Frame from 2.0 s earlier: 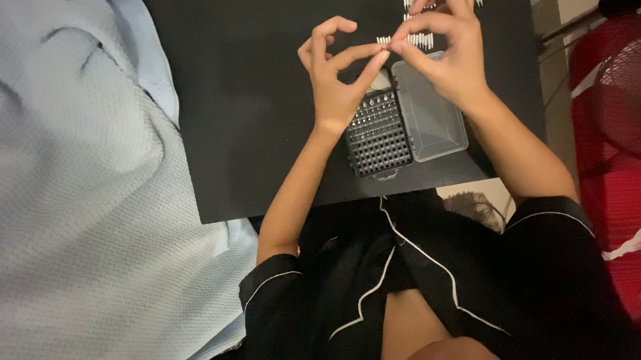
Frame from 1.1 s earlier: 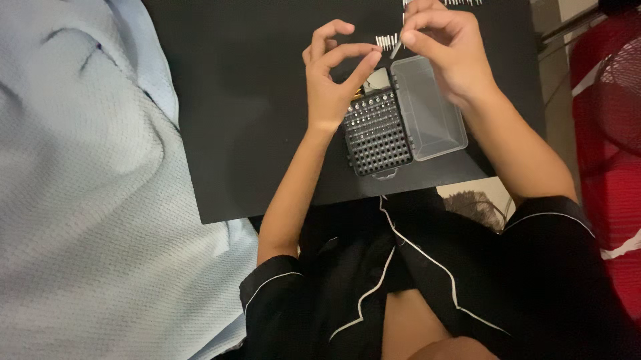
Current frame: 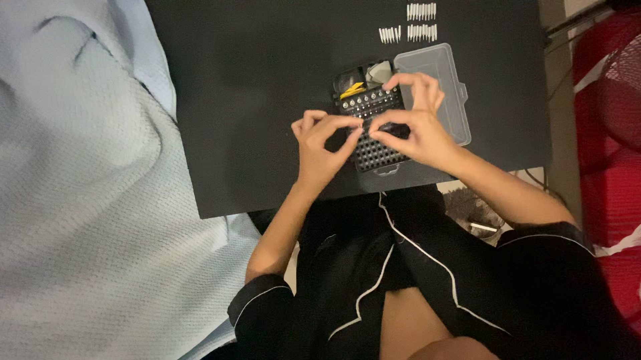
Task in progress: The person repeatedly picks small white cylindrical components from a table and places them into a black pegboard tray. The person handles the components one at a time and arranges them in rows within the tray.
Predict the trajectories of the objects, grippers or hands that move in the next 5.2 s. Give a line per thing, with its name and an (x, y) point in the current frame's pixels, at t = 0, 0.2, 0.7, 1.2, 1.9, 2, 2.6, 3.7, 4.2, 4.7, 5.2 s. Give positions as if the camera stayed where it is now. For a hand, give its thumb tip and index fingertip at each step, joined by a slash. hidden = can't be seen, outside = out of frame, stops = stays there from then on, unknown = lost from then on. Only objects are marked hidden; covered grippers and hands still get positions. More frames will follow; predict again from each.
small silver screwdriver bit: (362, 126) (362, 135) (360, 139) (362, 139) (361, 140) (361, 140) hidden hidden hidden hidden hidden
small silver screwdriver bit: hidden hidden hidden hidden hidden hidden hidden (385, 34) (386, 32) (420, 20) (429, 24)
left hand: (362, 134)/(359, 124) (362, 142)/(361, 134) (360, 146)/(359, 139) (360, 147)/(357, 140) (358, 148)/(357, 143) (359, 149)/(357, 144) (352, 107)/(349, 101) (378, 45)/(372, 29) (378, 45)/(374, 22) (380, 41)/(378, 33) (376, 37)/(372, 31)
right hand: (371, 143)/(375, 135) (370, 142)/(373, 136) (367, 146)/(371, 139) (368, 147)/(371, 141) (368, 148)/(370, 141) (367, 148)/(370, 140) (403, 75)/(407, 68) (391, 46)/(393, 29) (392, 44)/(393, 27) (436, 19)/(415, 17) (444, 26)/(422, 31)

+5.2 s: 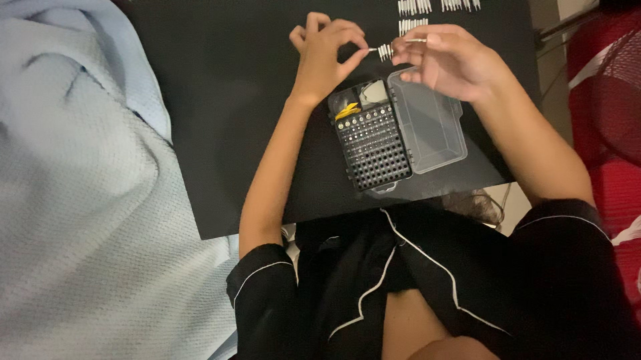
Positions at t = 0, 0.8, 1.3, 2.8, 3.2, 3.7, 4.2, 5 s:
small silver screwdriver bit: (416, 40) (397, 62) (390, 63) (390, 74) (387, 75) (377, 112) (369, 138) hidden
small silver screwdriver bit: (373, 49) (378, 66) (374, 66) (373, 71) (369, 70) (363, 100) (363, 139) (362, 142)
left hand: (367, 53)/(363, 48) (371, 75)/(377, 68) (369, 73)/(376, 67) (369, 80)/(373, 74) (367, 80)/(373, 73) (358, 101)/(357, 93) (363, 147)/(360, 143) (361, 150)/(359, 145)
right hand: (431, 42)/(410, 47) (407, 64)/(395, 51) (399, 62)/(393, 55) (400, 66)/(400, 69) (397, 70)/(399, 69) (390, 113)/(390, 104) (379, 143)/(380, 136) (370, 150)/(373, 140)

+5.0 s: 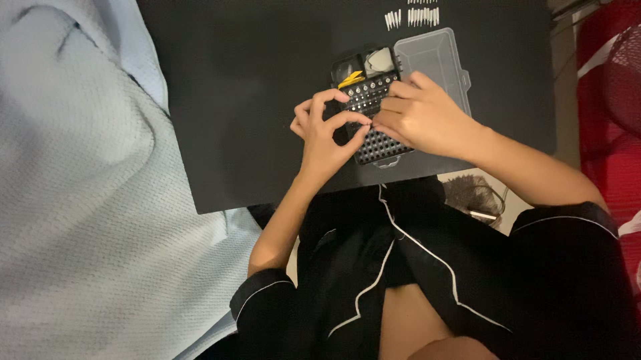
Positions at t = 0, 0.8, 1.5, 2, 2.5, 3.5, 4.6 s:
left hand: (369, 133)/(366, 128) (370, 134)/(365, 129) (364, 136)/(360, 131) (364, 137)/(362, 133) (363, 136)/(361, 134) (377, 38)/(374, 25) (391, 28)/(383, 9)
right hand: (378, 134)/(382, 123) (376, 134)/(378, 123) (377, 131)/(378, 121) (372, 134)/(374, 122) (375, 136)/(378, 125) (418, 19)/(417, 7) (398, 29)/(399, 4)

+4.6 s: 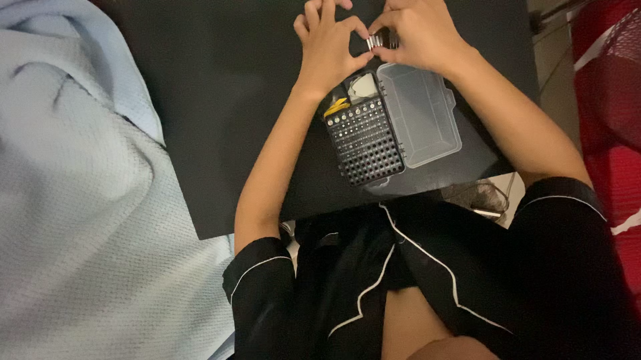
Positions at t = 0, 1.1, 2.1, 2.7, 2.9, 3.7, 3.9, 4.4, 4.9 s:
small silver screwdriver bit: (369, 44) (353, 48) (359, 89) (355, 83) (353, 85) (344, 91) (343, 92) (346, 92) (354, 91)
small silver screwdriver bit: (373, 42) (372, 46) (369, 85) (366, 82) (368, 80) (370, 112) (368, 132) (381, 135) hidden
left hand: (372, 54)/(362, 38) (354, 56)/(346, 41) (357, 106)/(349, 88) (357, 98)/(352, 76) (355, 98)/(350, 78) (345, 103)/(341, 83) (345, 102)/(341, 82) (352, 103)/(348, 85) (356, 105)/(354, 87)
right hand: (379, 54)/(377, 32) (376, 57)/(380, 39) (380, 97)/(376, 78) (374, 92)/(366, 75) (375, 89)/(367, 71) (385, 109)/(384, 105) (385, 131)/(386, 122) (392, 136)/(397, 127) (388, 143)/(394, 132)

